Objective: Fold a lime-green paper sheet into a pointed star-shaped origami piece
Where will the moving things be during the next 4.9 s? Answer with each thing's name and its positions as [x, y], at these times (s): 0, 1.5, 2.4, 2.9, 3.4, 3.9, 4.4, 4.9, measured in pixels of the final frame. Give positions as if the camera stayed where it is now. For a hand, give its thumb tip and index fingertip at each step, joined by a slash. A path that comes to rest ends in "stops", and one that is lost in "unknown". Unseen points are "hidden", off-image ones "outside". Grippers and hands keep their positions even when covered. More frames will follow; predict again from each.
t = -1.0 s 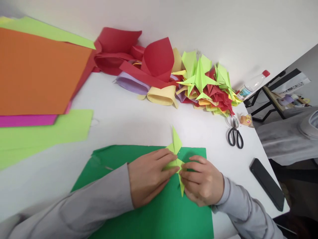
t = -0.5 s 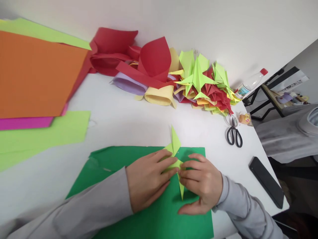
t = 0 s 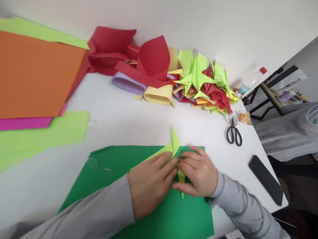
lime-green origami star: [175, 153] [176, 162] [177, 156] [182, 145] [179, 151] [175, 158] [176, 156] [178, 155]
left hand: [173, 183]/[176, 173] [172, 171]/[178, 166] [165, 162]/[171, 166] [164, 160]/[174, 160] [181, 172]/[179, 171] [185, 180]/[183, 181] [183, 182]/[179, 187] [185, 176]/[180, 183]
right hand: [170, 189]/[175, 171] [182, 163]/[181, 167] [177, 164]/[180, 159] [185, 154]/[188, 155] [179, 165]/[184, 170] [177, 169]/[182, 171] [179, 163]/[183, 171] [182, 165]/[186, 178]

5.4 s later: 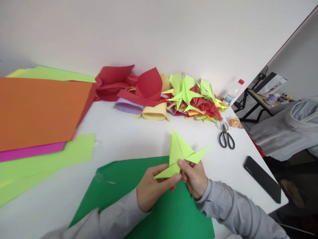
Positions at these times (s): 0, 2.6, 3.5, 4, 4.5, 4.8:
lime-green origami star: [178, 156] [188, 164] [172, 160] stops
left hand: [184, 178]/[180, 181] [182, 179]/[179, 187] [176, 168]/[166, 182] [174, 170]/[166, 183] unknown
right hand: [180, 161]/[184, 178] [181, 166]/[181, 188] [172, 175]/[168, 187] [173, 174]/[170, 191] [174, 171]/[172, 177] [171, 174]/[169, 182]

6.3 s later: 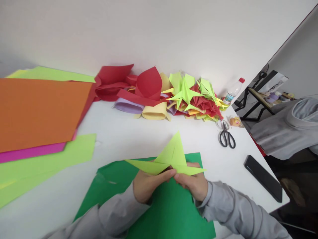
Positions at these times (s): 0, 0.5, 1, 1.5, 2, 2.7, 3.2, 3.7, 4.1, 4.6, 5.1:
lime-green origami star: [171, 159] [171, 158] [172, 155] [178, 152] [178, 150] [179, 151] [175, 165] [175, 165] [175, 166] [173, 171] [171, 170]
left hand: [175, 169]/[166, 179] [176, 167]/[166, 180] [173, 162]/[168, 171] [172, 162]/[167, 176] [171, 160]/[167, 175] [146, 145]/[156, 147] [174, 179]/[180, 160] [171, 173]/[180, 163] [169, 177]/[176, 169] [168, 176]/[175, 177] [175, 178]/[174, 168]
right hand: [173, 177]/[170, 181] [172, 173]/[170, 180] [175, 167]/[177, 178] [179, 162]/[181, 171] [181, 160]/[184, 170] [193, 149]/[191, 163] [177, 171]/[182, 174] [185, 160]/[184, 166] [185, 164]/[180, 166] [181, 173]/[176, 165] [180, 173]/[176, 170]

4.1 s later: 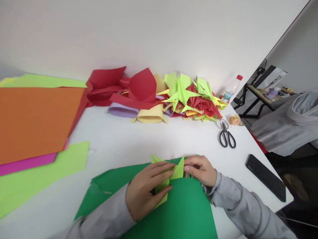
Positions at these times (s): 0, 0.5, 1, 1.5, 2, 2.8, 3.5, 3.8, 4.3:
lime-green origami star: [173, 171] [172, 176] [169, 175] [170, 177] [173, 179] [174, 180] [176, 181] stops
left hand: [168, 182]/[175, 174] [166, 181]/[174, 183] [174, 184]/[172, 172] [169, 184]/[169, 190] [168, 185]/[166, 195] [169, 185]/[166, 198] [171, 189]/[170, 196] [172, 190]/[172, 195] [171, 189]/[172, 194]
right hand: [183, 169]/[178, 171] [180, 178]/[175, 170] [179, 178]/[175, 175] [178, 178]/[176, 168] [179, 182]/[181, 168] [181, 181]/[182, 168] [182, 182]/[181, 170] stops

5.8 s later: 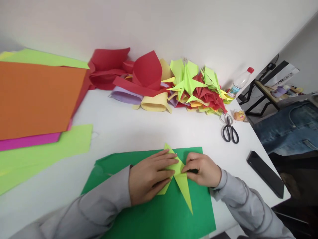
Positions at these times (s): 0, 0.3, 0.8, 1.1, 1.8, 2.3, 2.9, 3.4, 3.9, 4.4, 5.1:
lime-green origami star: [177, 170] [176, 167] [176, 162] [178, 158] [179, 157] [180, 158] [180, 157] [180, 157] [180, 157] [181, 157] [182, 159]
left hand: [169, 176]/[176, 177] [167, 174]/[177, 178] [162, 173]/[174, 172] [170, 173]/[179, 165] [178, 175]/[182, 161] [178, 172]/[183, 161] [174, 169]/[183, 161] [172, 171]/[182, 163] [173, 172]/[183, 162] [173, 174]/[185, 163] [176, 178]/[188, 161]
right hand: [184, 174]/[180, 175] [182, 167]/[184, 170] [182, 168]/[187, 173] [181, 166]/[187, 173] [183, 168]/[186, 173] [185, 167]/[184, 169] [183, 174]/[184, 172] [183, 179]/[188, 172] [180, 185]/[185, 172] [182, 187]/[187, 173] [186, 186]/[187, 171]

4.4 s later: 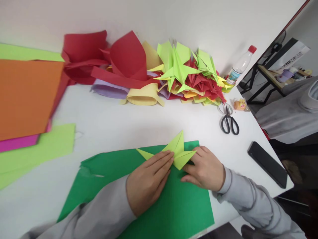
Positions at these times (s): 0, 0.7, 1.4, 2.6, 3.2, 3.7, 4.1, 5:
lime-green origami star: [176, 152] [177, 155] [177, 156] [180, 147] [181, 146] [181, 146] [181, 150] [179, 148]
left hand: [167, 171]/[180, 158] [171, 175]/[182, 157] [174, 178]/[185, 160] [179, 163]/[182, 151] [180, 160]/[183, 152] [179, 160]/[183, 153] [178, 166]/[183, 154] [178, 169]/[183, 157]
right hand: [177, 183]/[184, 168] [183, 182]/[183, 166] [185, 177]/[188, 164] [183, 169]/[182, 156] [180, 170]/[184, 154] [182, 170]/[187, 156] [184, 166]/[190, 160] [195, 151]/[183, 148]

